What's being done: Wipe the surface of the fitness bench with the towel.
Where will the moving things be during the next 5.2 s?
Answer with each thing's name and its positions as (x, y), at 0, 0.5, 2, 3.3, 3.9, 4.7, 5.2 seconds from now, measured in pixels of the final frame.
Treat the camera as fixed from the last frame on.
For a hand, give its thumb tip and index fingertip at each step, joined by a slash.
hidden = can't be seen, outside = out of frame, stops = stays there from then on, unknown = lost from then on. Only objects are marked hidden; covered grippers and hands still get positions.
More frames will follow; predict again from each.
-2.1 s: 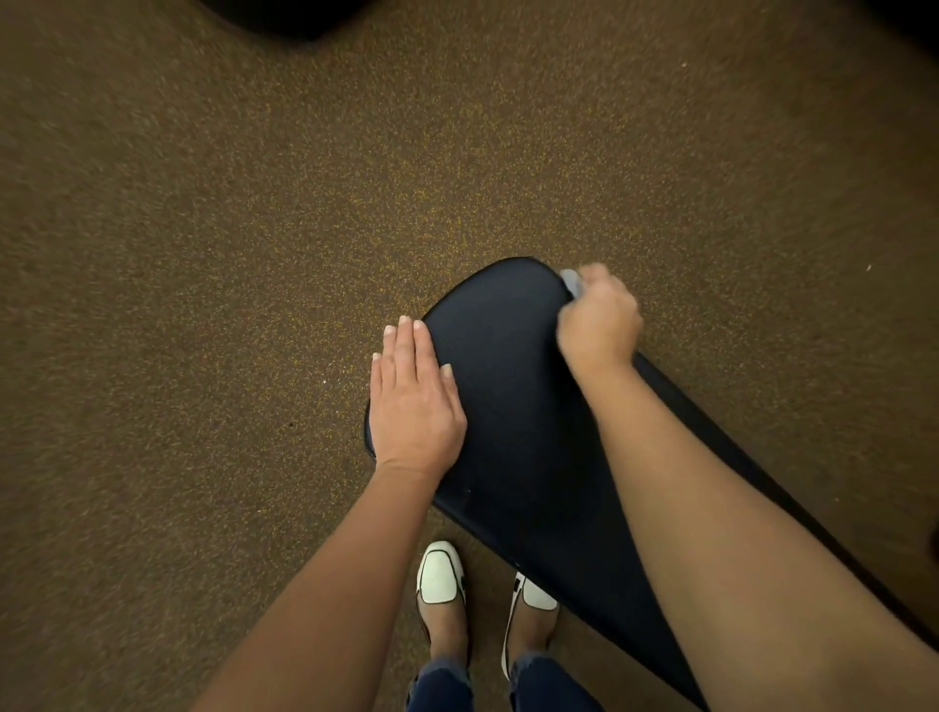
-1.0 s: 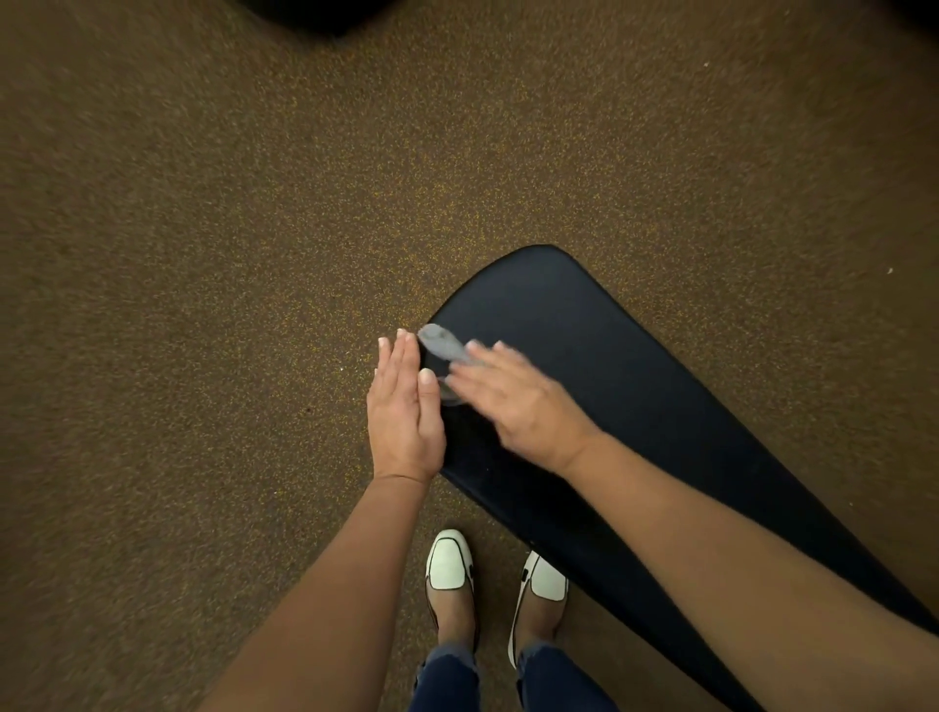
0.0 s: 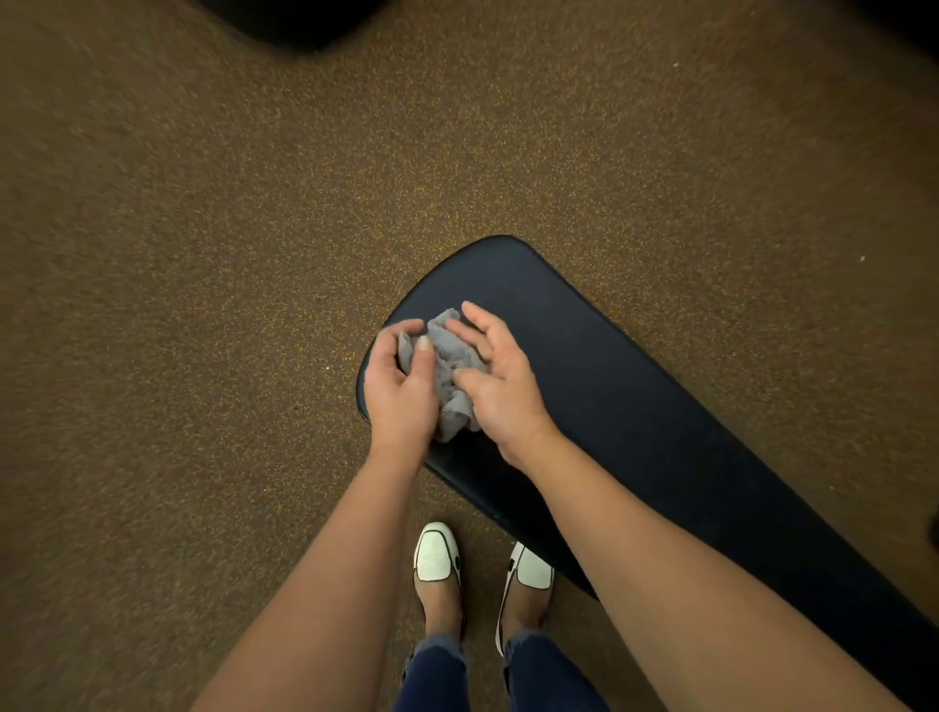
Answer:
small gray towel: (449, 370) (393, 344) (357, 364) (413, 370) (431, 352) (536, 422) (553, 427)
left hand: (425, 340)/(420, 325) (449, 362)/(408, 321) (391, 366)/(361, 339) (434, 410)/(419, 365) (442, 415)/(432, 358) (557, 363)/(540, 377) (535, 380)/(543, 363)
right hand: (463, 376)/(456, 311) (496, 358)/(505, 315) (497, 364)/(507, 318) (496, 363)/(507, 316) (501, 361)/(506, 317) (557, 369)/(553, 351) (606, 370)/(611, 395)

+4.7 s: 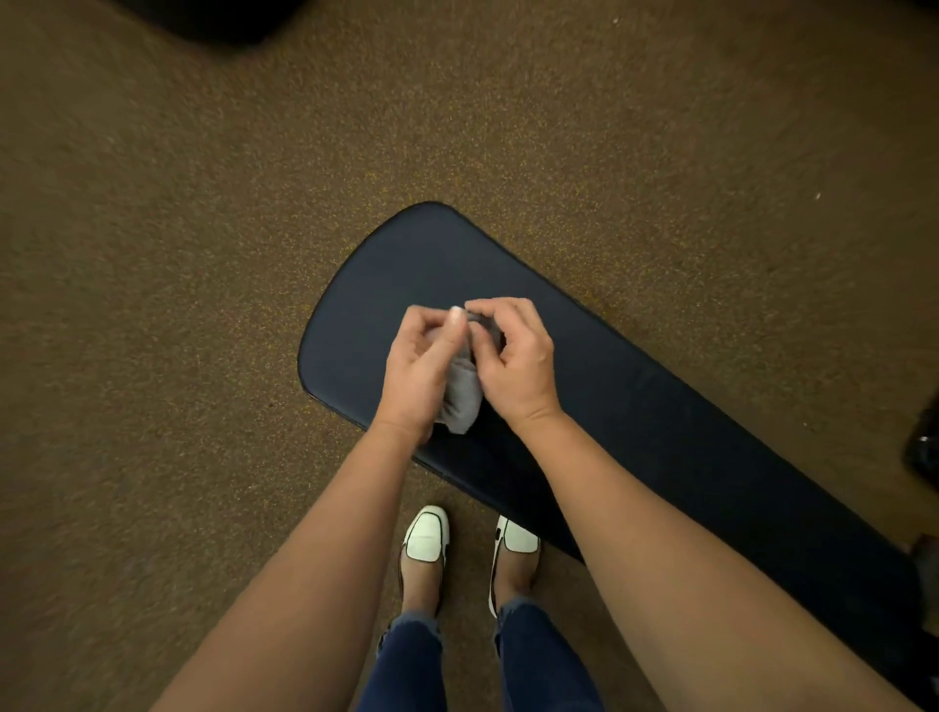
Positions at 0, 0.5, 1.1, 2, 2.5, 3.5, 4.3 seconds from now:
small gray towel: (461, 374) (483, 380) (486, 323) (648, 390) (652, 396) (634, 425) (705, 470)
left hand: (465, 312)/(461, 331) (461, 336)/(467, 319) (424, 340)/(425, 318) (497, 376)/(492, 328) (495, 385)/(489, 334) (496, 387)/(487, 336) (498, 394)/(488, 342)
right hand: (477, 322)/(473, 306) (527, 318)/(539, 343) (448, 356)/(427, 317) (616, 424)/(629, 375) (627, 408)/(630, 394) (618, 489)/(623, 423) (665, 511)/(718, 467)

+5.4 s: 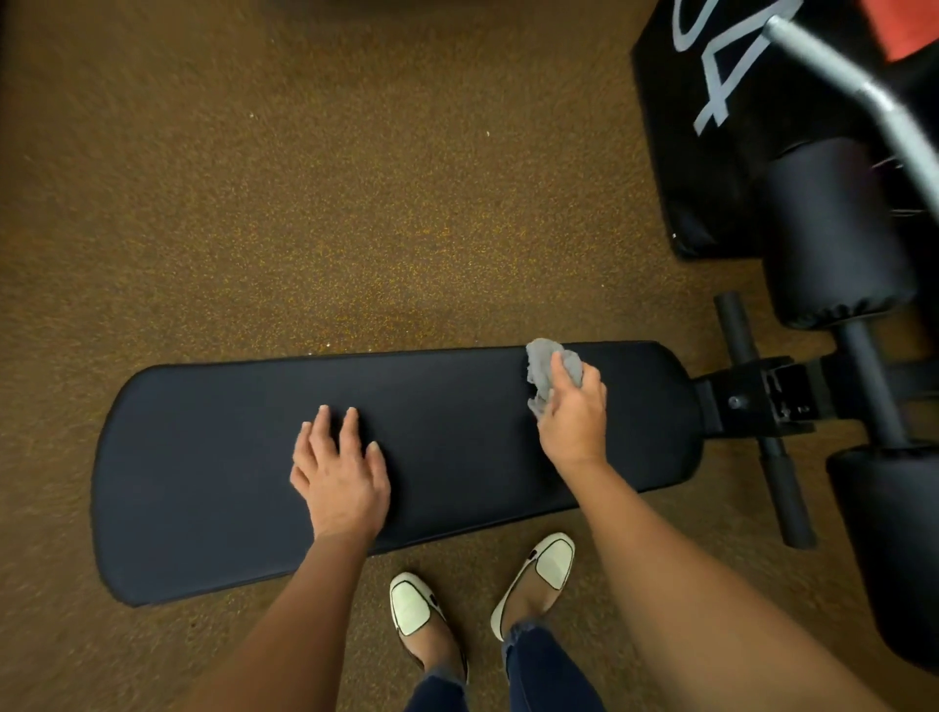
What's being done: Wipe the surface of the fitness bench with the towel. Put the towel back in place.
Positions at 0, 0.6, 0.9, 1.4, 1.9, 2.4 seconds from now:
small gray towel: (552, 374) (668, 339) (760, 353) outside outside outside
left hand: (371, 446)/(351, 418) (677, 333)/(687, 339) (766, 326)/(764, 325) outside outside outside
right hand: (545, 400)/(556, 355) (674, 341)/(740, 294) (775, 334)/(780, 344) outside outside outside

